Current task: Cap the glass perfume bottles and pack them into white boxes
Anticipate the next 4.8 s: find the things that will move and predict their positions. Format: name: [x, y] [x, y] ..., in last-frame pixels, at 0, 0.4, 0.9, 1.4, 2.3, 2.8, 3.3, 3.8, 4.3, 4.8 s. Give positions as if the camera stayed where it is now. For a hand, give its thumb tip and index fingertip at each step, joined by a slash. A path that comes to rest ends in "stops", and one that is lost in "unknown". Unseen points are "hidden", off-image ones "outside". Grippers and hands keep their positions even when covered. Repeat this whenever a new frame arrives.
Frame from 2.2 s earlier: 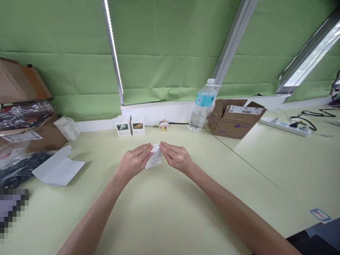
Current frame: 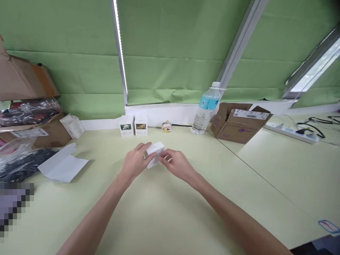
white perfume box with green flower picture: [154, 154] [156, 153] [151, 155] [130, 145] [125, 130] stops
white perfume box with printed text: [73, 127] [73, 127] [73, 127] [73, 127] [73, 127] [73, 127] [73, 127] [85, 127] [127, 143] [139, 157]
left hand: [155, 154]/[154, 147] [153, 151]/[151, 147] [148, 160]/[148, 153] [131, 151]/[129, 146] [125, 135]/[121, 133] [107, 128]/[104, 127] [71, 133]/[68, 123] [81, 128]/[77, 126] [120, 145]/[119, 145] [129, 159]/[128, 147]
right hand: [160, 158]/[162, 160] [154, 168]/[156, 157] [156, 162]/[153, 153] [156, 162]/[153, 154] [157, 159]/[154, 154] [156, 159]/[155, 155] [156, 159]/[154, 155] [155, 159]/[154, 156] [156, 161]/[153, 156] [155, 162]/[152, 157]

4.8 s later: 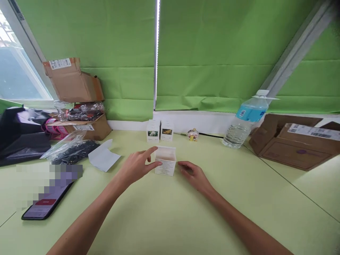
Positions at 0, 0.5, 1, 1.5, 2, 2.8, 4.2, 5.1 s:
white perfume box with printed text: [166, 162] [165, 162] [165, 162] [165, 162] [177, 157] [188, 153] stops
white cardboard insert: [104, 157] [104, 157] [116, 149] [138, 153] [151, 155] [161, 160] [170, 176] [170, 173]
left hand: [159, 163]/[159, 151] [107, 147]/[102, 139] [106, 143]/[105, 141] [127, 148]/[128, 145] [139, 152]/[141, 147] [148, 158]/[149, 151] [163, 169]/[163, 162] [178, 196]/[161, 157]
right hand: [182, 170]/[178, 164] [181, 170]/[178, 164] [182, 170]/[178, 164] [176, 174]/[177, 158] [178, 167]/[178, 158] [179, 173]/[177, 163] [182, 169]/[167, 163] [177, 172]/[171, 166]

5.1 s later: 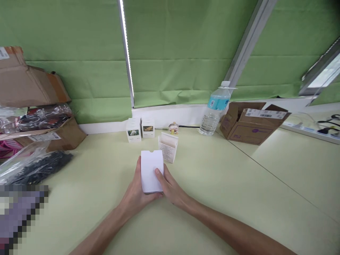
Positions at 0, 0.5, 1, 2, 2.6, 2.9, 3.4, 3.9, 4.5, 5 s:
white perfume box with printed text: [168, 148] [168, 148] [168, 148] [170, 137] [173, 145] [167, 147] [156, 172] [156, 184] [157, 185] [155, 181]
white cardboard insert: [152, 171] [151, 170] [154, 170] [181, 144] [186, 143] [180, 146] [184, 143] [163, 150] [155, 155] [158, 156]
left hand: [161, 192]/[142, 156] [160, 191]/[138, 156] [152, 191]/[140, 156] [168, 147]/[169, 138] [173, 146]/[170, 149] [169, 149]/[162, 144] [153, 173]/[148, 159] [153, 183]/[146, 169] [153, 186]/[147, 171] [148, 185]/[138, 171]
right hand: [158, 169]/[153, 163] [158, 170]/[151, 164] [160, 169]/[154, 162] [190, 141]/[180, 145] [191, 142]/[185, 146] [186, 144]/[181, 149] [191, 141]/[182, 144] [169, 148]/[165, 153] [158, 159]/[157, 147] [161, 160]/[159, 146]

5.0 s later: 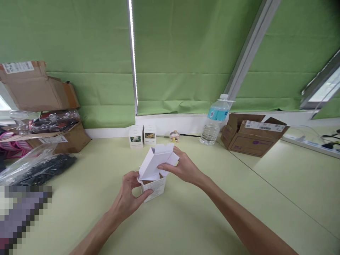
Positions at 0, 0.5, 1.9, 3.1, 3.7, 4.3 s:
white perfume box with printed text: [154, 188] [155, 186] [154, 183] [145, 175] [133, 162] [133, 163]
white cardboard insert: [158, 162] [157, 165] [153, 173] [145, 168] [132, 156] [132, 156]
left hand: [147, 191]/[138, 176] [147, 189]/[144, 178] [147, 189]/[146, 170] [140, 179]/[131, 158] [131, 168]/[120, 154] [155, 188]/[153, 194]
right hand: [161, 167]/[159, 153] [158, 167]/[156, 161] [161, 178]/[160, 178] [157, 176]/[151, 161] [166, 168]/[163, 167] [178, 136]/[179, 132]

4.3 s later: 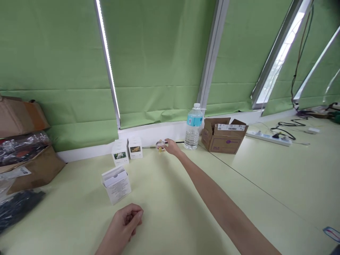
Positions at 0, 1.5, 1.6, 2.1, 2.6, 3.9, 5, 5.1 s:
glass perfume bottle: [161, 145] [140, 201] [141, 200] [141, 202] [138, 202] stops
small gold spray nozzle: hidden [162, 150] [162, 150] [165, 150] [139, 185] [137, 195] stops
left hand: [144, 211]/[143, 219] [141, 207]/[140, 201] stops
right hand: [163, 145]/[164, 141] [156, 174]/[154, 173] [163, 162]/[161, 161] [162, 151]/[164, 149] [145, 184]/[141, 186] [139, 194]/[149, 200] [140, 195]/[149, 199] [139, 197]/[146, 196]

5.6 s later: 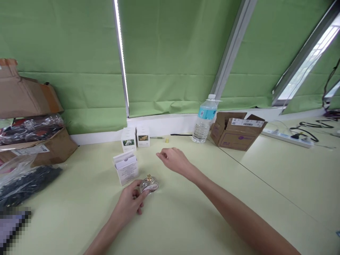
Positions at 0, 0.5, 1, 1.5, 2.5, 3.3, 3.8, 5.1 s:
white perfume box with printed text: [127, 169] [127, 169] [127, 169] [127, 169] [127, 169] [128, 169] [144, 182] [145, 181]
white cardboard insert: [126, 162] [126, 162] [126, 162] [126, 162] [126, 162] [127, 161] hidden [143, 177]
glass perfume bottle: [149, 186] [148, 186] [148, 186] [149, 186] [147, 185] [149, 186] [136, 167] [141, 172]
gold perfume cap: [167, 140] [164, 141] [157, 152] [147, 173] [149, 178] [151, 178] [152, 159] [152, 168]
left hand: [149, 190]/[147, 185] [149, 191]/[148, 186] [148, 190]/[148, 187] [148, 190]/[148, 186] [146, 190]/[143, 181] [122, 174]/[122, 167] [135, 184]/[140, 177] [136, 184]/[136, 170]
right hand: [159, 153]/[163, 160] [165, 142]/[164, 138] [157, 149]/[156, 147] [150, 175]/[146, 178] [148, 192]/[150, 184] [148, 193]/[153, 184] [144, 172]/[142, 162] [151, 170]/[144, 172]

